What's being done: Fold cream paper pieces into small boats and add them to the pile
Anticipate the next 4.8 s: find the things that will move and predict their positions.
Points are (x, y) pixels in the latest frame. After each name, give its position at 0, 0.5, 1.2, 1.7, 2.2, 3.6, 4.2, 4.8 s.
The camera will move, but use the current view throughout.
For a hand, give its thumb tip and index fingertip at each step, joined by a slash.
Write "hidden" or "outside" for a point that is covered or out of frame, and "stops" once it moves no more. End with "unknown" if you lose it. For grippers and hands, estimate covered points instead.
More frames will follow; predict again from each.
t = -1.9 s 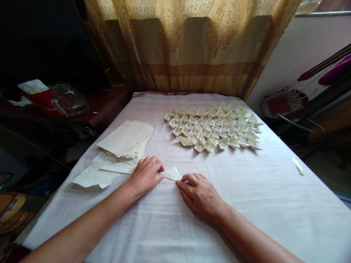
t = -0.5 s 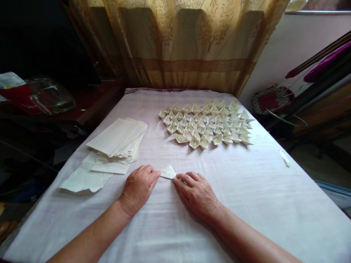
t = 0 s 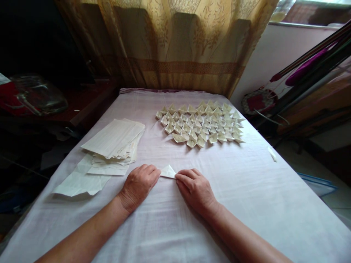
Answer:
small folded cream paper: (168, 172) (168, 171) (168, 169) (169, 157) (168, 150) (171, 148) (171, 150) (168, 150)
left hand: (158, 175)/(158, 176) (158, 175)/(159, 174) (158, 171)/(160, 169) (161, 159)/(163, 159) (159, 153)/(163, 149) (163, 152)/(164, 152) stops
right hand: (178, 179)/(174, 177) (178, 176)/(175, 178) (180, 171)/(176, 172) (179, 157)/(176, 160) (177, 152)/(173, 152) (181, 149)/(178, 150) (180, 150)/(177, 150) (174, 154)/(169, 151)

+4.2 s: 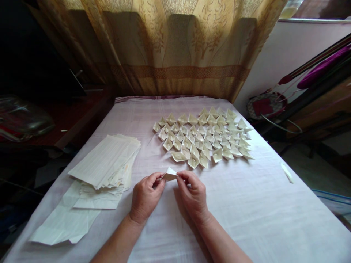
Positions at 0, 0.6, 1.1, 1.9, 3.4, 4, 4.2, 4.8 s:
small folded cream paper: (170, 175) (166, 175) (166, 175) (170, 183) (163, 186) stops
left hand: (162, 180)/(164, 175) (161, 179)/(164, 178) (167, 184)/(167, 179) (168, 188)/(169, 183) (154, 182)/(154, 182) (157, 203)/(167, 185) (158, 202)/(168, 187) (157, 204)/(167, 192)
right hand: (180, 177)/(177, 177) (173, 182)/(167, 179) (171, 184)/(164, 181) (175, 180)/(172, 176) (171, 196)/(165, 191) (173, 194)/(166, 188) (174, 193)/(168, 181) (174, 191)/(166, 177)

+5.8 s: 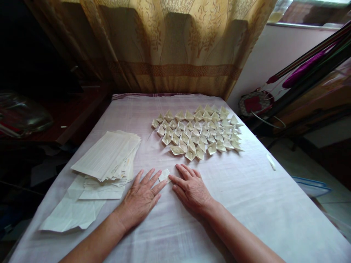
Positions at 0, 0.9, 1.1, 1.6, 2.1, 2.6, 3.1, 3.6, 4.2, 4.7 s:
left hand: (158, 193)/(168, 182) (162, 194)/(167, 182) (162, 194)/(167, 182) (158, 192)/(164, 179) (160, 194)/(164, 180) (157, 194)/(164, 182) (161, 186)/(165, 180) (166, 182)/(166, 179) (162, 176)/(161, 179) (162, 175)/(161, 175)
right hand: (174, 186)/(169, 177) (176, 188)/(173, 177) (174, 189)/(171, 177) (175, 188)/(171, 177) (167, 186)/(162, 174) (166, 193)/(160, 179) (173, 196)/(166, 185) (170, 182)/(166, 179) (173, 174)/(173, 178) (173, 173)/(175, 177)

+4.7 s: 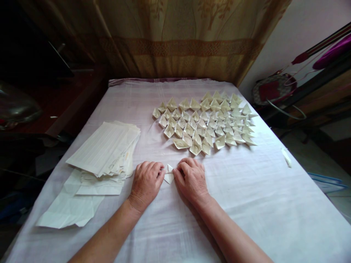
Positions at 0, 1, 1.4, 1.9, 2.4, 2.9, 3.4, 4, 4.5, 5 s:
left hand: (163, 171)/(162, 171) (165, 171)/(166, 169) (165, 171)/(167, 169) (161, 171)/(167, 169) (163, 170)/(167, 170) (168, 169)/(170, 168) (165, 169)/(167, 168) (165, 173)/(169, 170) (165, 182)/(165, 182) (166, 175)/(162, 177)
right hand: (175, 169)/(177, 174) (171, 170)/(170, 171) (171, 170)/(170, 171) (177, 169)/(174, 170) (178, 169)/(175, 170) (179, 167)/(176, 169) (180, 168)/(179, 161) (177, 172)/(173, 173) (176, 184)/(173, 183) (179, 177)/(179, 183)

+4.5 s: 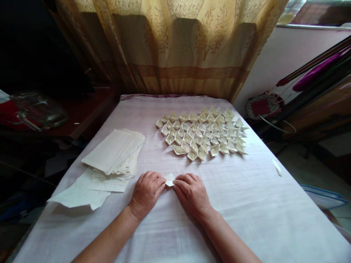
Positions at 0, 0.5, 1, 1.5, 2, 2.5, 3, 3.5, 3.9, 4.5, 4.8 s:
left hand: (165, 183)/(165, 183) (166, 177)/(163, 178) (166, 178)/(163, 180) (166, 178)/(163, 179) (166, 178)/(164, 178) (167, 177)/(164, 178) (163, 175)/(164, 176) (163, 176)/(163, 175) (163, 176)/(163, 176) (163, 176)/(164, 175) (164, 177)/(168, 176)
right hand: (174, 184)/(172, 184) (178, 178)/(178, 184) (176, 181)/(174, 182) (176, 179)/(177, 186) (177, 180)/(176, 182) (172, 177)/(174, 182) (175, 175)/(176, 174) (175, 174)/(174, 174) (177, 181)/(177, 178) (171, 179)/(173, 176) (177, 184)/(176, 179)

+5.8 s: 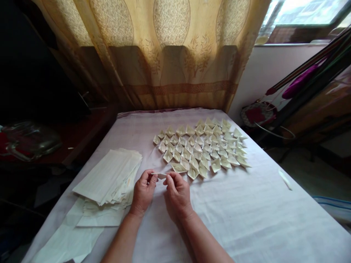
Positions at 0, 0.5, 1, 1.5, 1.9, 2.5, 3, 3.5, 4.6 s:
left hand: (156, 174)/(156, 174) (158, 177)/(158, 177) (158, 180)/(159, 174) (159, 180)/(160, 174) (160, 179)/(162, 175) (157, 178)/(160, 174) (159, 177)/(161, 174) (162, 182)/(162, 174) (165, 185)/(166, 185)

